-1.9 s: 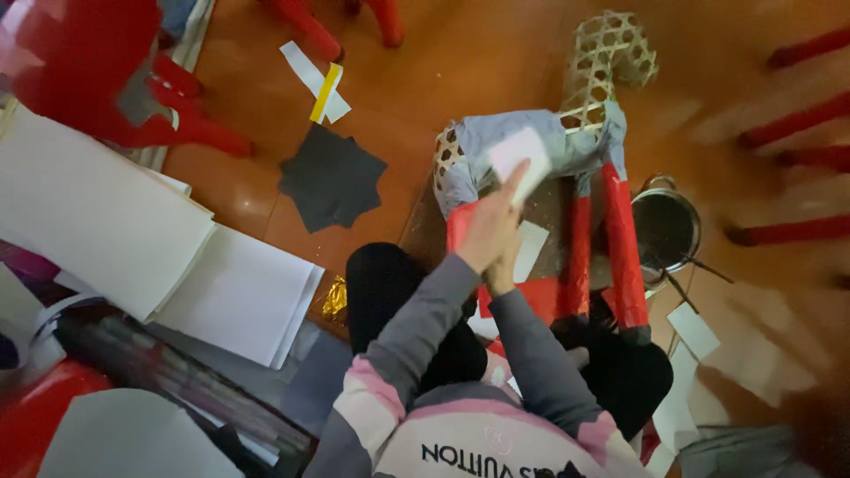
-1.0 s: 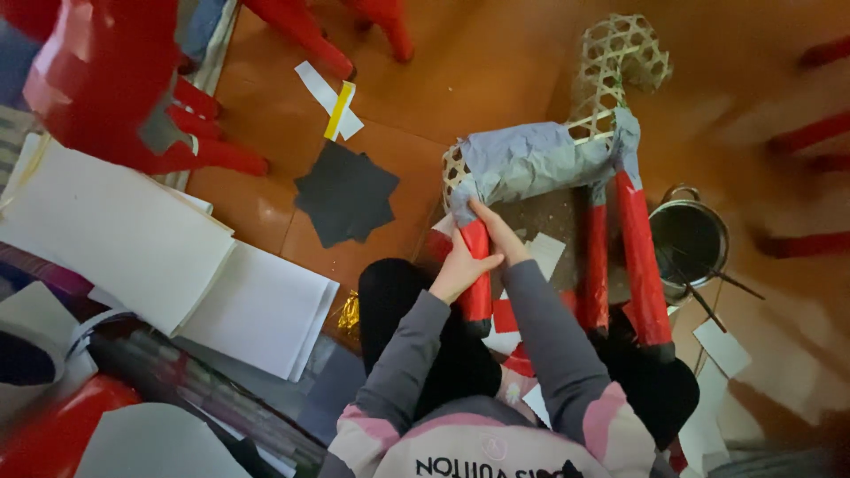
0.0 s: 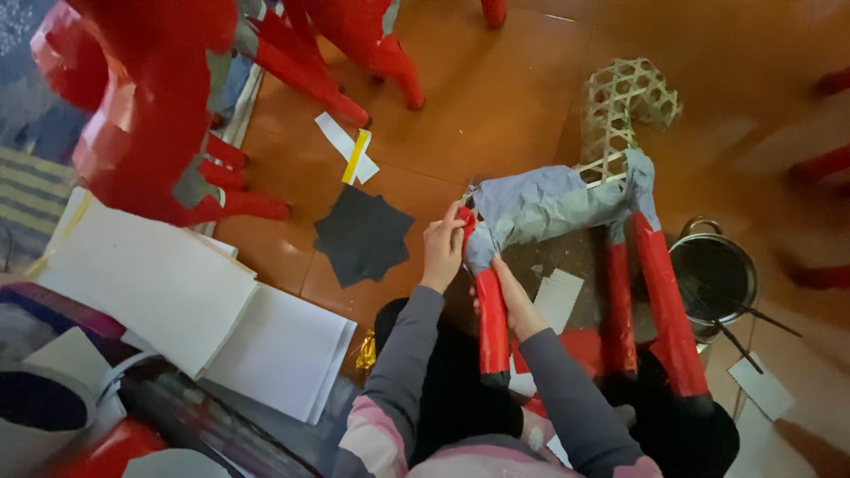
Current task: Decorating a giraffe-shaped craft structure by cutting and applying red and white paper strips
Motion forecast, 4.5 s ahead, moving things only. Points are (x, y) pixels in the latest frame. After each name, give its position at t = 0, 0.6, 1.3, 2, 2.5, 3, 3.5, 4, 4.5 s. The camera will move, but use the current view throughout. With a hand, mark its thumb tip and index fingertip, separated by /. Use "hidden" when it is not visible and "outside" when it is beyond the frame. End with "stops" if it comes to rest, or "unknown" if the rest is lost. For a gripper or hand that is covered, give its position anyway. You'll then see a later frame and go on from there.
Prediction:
bamboo animal frame with red legs: (551, 208) (558, 225) (510, 166) (478, 194) (532, 193) stops
long red and white paper strip: hidden hidden hidden outside (611, 467) (581, 414) (617, 423) (635, 442) (659, 463)
left hand: (459, 228)/(455, 202) (456, 218)/(451, 199) (446, 288)/(425, 239) (388, 301)/(408, 289) (558, 428)/(562, 384) (453, 326)/(446, 300) (514, 365)/(510, 358) (587, 427)/(588, 423) (596, 430)/(600, 406)
right hand: (497, 253)/(481, 281) (486, 329)/(494, 304) (508, 308)/(535, 270) (602, 335)/(607, 306) (587, 450)/(595, 444) (621, 451)/(619, 437) (628, 438)/(620, 435) (609, 424)/(613, 433) (612, 412)/(611, 427)

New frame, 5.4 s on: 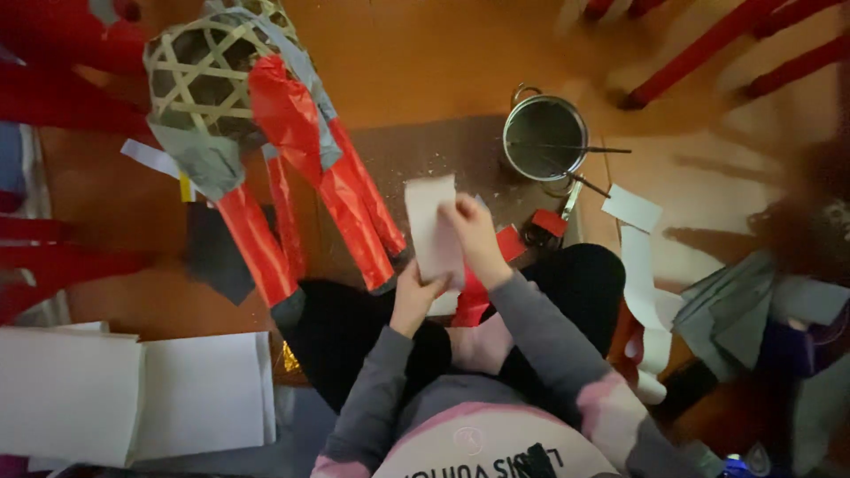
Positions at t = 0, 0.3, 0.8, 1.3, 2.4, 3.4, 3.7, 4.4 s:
long red and white paper strip: (433, 232) (440, 233) (433, 229) (432, 232) (429, 215) (433, 261) (431, 260) (459, 245)
thin glue stick: (582, 181) (582, 181) (548, 175) (514, 191) (457, 291) (421, 214) (433, 209) (555, 163)
left hand: (454, 282)/(439, 259) (444, 279)/(432, 267) (435, 271)/(424, 267) (430, 270)/(425, 269) (453, 280)/(446, 270) (442, 297)/(446, 296) (442, 296)/(445, 297) (463, 271)/(464, 261)
right hand: (445, 208)/(445, 208) (493, 160)/(499, 149) (560, 205)/(554, 181) (521, 217)/(510, 213) (500, 325)/(487, 306) (447, 237)/(437, 226) (461, 241)/(451, 224) (549, 184)/(551, 176)

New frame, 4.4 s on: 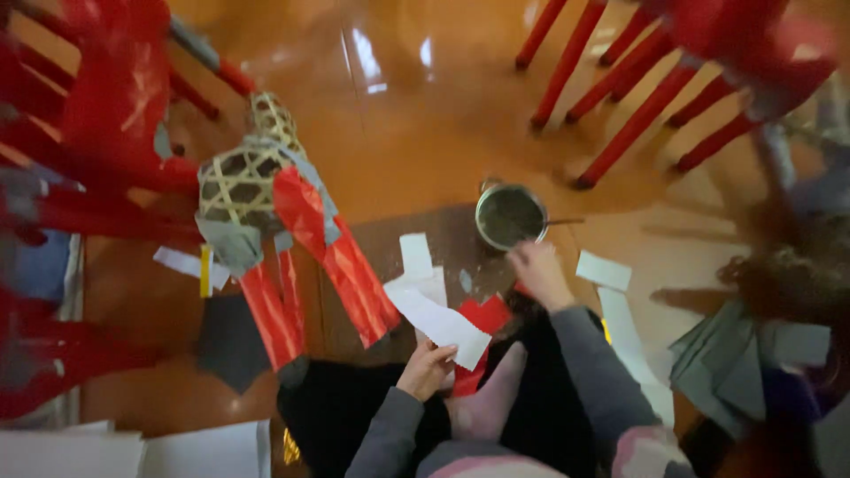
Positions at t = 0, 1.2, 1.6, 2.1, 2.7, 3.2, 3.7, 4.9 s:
bamboo animal frame with red legs: (268, 212) (268, 212) (268, 212) (268, 212) (269, 187) (273, 194) (294, 202) (273, 224)
long red and white paper strip: (438, 323) (300, 246) (290, 244) (292, 242) (278, 221) (229, 238) (254, 250) hidden
thin glue stick: (515, 242) (540, 265) stops
left hand: (450, 348)/(450, 339) (282, 283)/(282, 281) (234, 271)/(230, 273) (283, 267)/(282, 244) (287, 246)/(280, 233) (211, 245)/(209, 238) (223, 241)/(206, 234) (324, 347)/(330, 336)
right hand: (516, 260)/(517, 253) (314, 218)/(312, 213) (326, 205)/(322, 201) (324, 225)/(322, 223) (279, 211)/(280, 209) (272, 252)/(255, 207) (282, 258)/(265, 218) (452, 306)/(449, 287)

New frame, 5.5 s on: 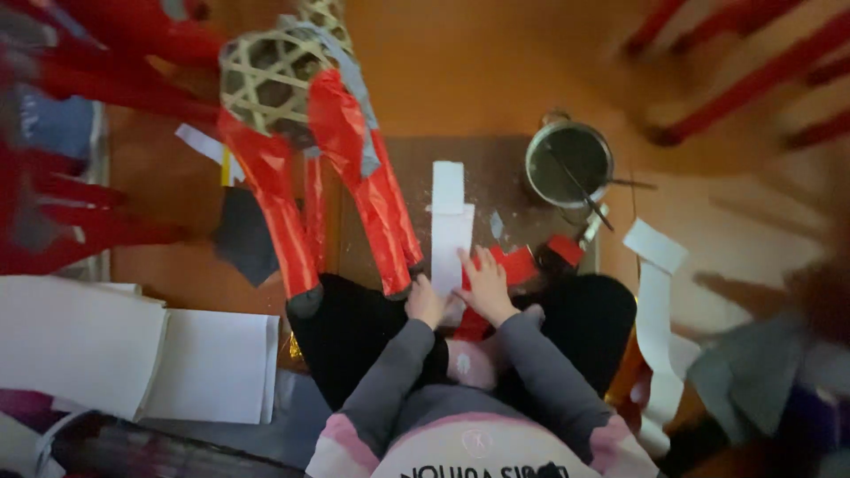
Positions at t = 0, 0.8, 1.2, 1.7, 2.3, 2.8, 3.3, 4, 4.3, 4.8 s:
bamboo animal frame with red legs: (295, 106) (295, 106) (295, 106) (295, 106) (295, 106) (295, 106) (295, 106) (295, 106) (295, 106) (313, 107)
red and white paper strip: (449, 246) (447, 228) (441, 239) (443, 240) (445, 222) (445, 227) (451, 242) (488, 250) (584, 272) (566, 261)
thin glue stick: (582, 190) (564, 186) (528, 202) (447, 195) (465, 225) (482, 253) (460, 189) hidden hidden hidden
left hand: (452, 297)/(426, 283) (436, 287)/(424, 275) (449, 298)/(439, 272) (450, 289)/(440, 276) (433, 277)/(442, 268) (452, 282)/(446, 259) (450, 283)/(438, 279) (474, 252)/(475, 244) (434, 226)/(441, 228) (400, 259)/(390, 238)
right hand: (453, 291)/(460, 249) (576, 228)/(573, 205) (538, 232)/(535, 221) (474, 231)/(463, 216) (498, 366)/(493, 345) (508, 288)/(505, 274) (478, 234)/(473, 210) (511, 274)/(510, 276) (560, 265)/(557, 240) (551, 258)/(540, 246)

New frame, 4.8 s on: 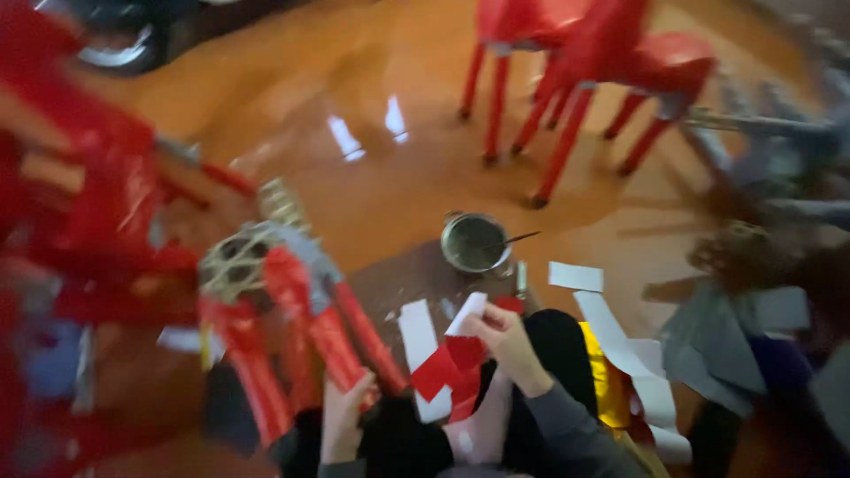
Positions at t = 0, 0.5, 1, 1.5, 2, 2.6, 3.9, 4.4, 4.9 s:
bamboo animal frame with red legs: (272, 285) (308, 296) (309, 285) (289, 297) (293, 297) (271, 313) (271, 315) (272, 311) (278, 302)
red and white paper strip: (466, 316) (384, 334) (358, 325) (298, 343) (299, 355) (329, 311) (308, 324) hidden hidden
left hand: (367, 379)/(355, 366) (337, 376)/(403, 361) (315, 329)/(341, 333) (289, 337)/(312, 360) (289, 353)/(318, 339) (345, 346)/(305, 310) (347, 352)/(333, 323) (283, 394)/(236, 381) (325, 408)/(292, 402)
right hand: (473, 324)/(462, 319) (386, 341)/(386, 337) (368, 331)/(369, 330) (308, 337)/(326, 339) (317, 368)/(319, 344) (344, 355)/(334, 339) (340, 323)/(324, 309) (381, 317)/(368, 312) (383, 406)/(385, 359)

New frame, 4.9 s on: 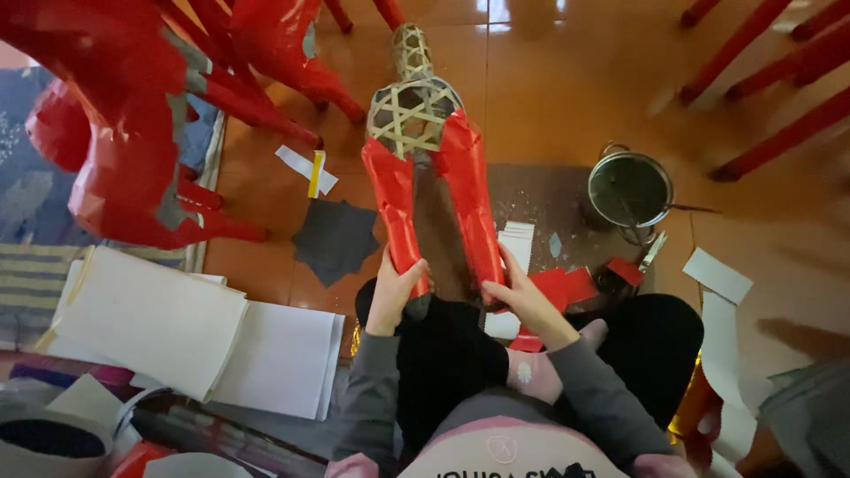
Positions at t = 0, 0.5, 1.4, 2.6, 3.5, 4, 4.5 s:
bamboo animal frame with red legs: (418, 139) (434, 133) (388, 123) stops
bunch of red paper pieces: (558, 292) (558, 292) (543, 287) (571, 239) (676, 258) (692, 257) (692, 257)
short red and white paper strip: hidden hidden hidden (555, 275) (555, 275) (544, 254) (749, 270)
left hand: (423, 261)/(392, 241) (418, 261)/(391, 226) (502, 332)/(499, 323) (502, 310)/(482, 300) (502, 309)/(493, 285) (528, 292)/(517, 268) (507, 309)/(478, 307)
right hand: (483, 285)/(497, 243) (463, 279)/(490, 230) (532, 290)/(517, 270) (610, 256)/(603, 240) (650, 287)/(666, 263) (532, 290)/(537, 299) (744, 290)/(766, 287)

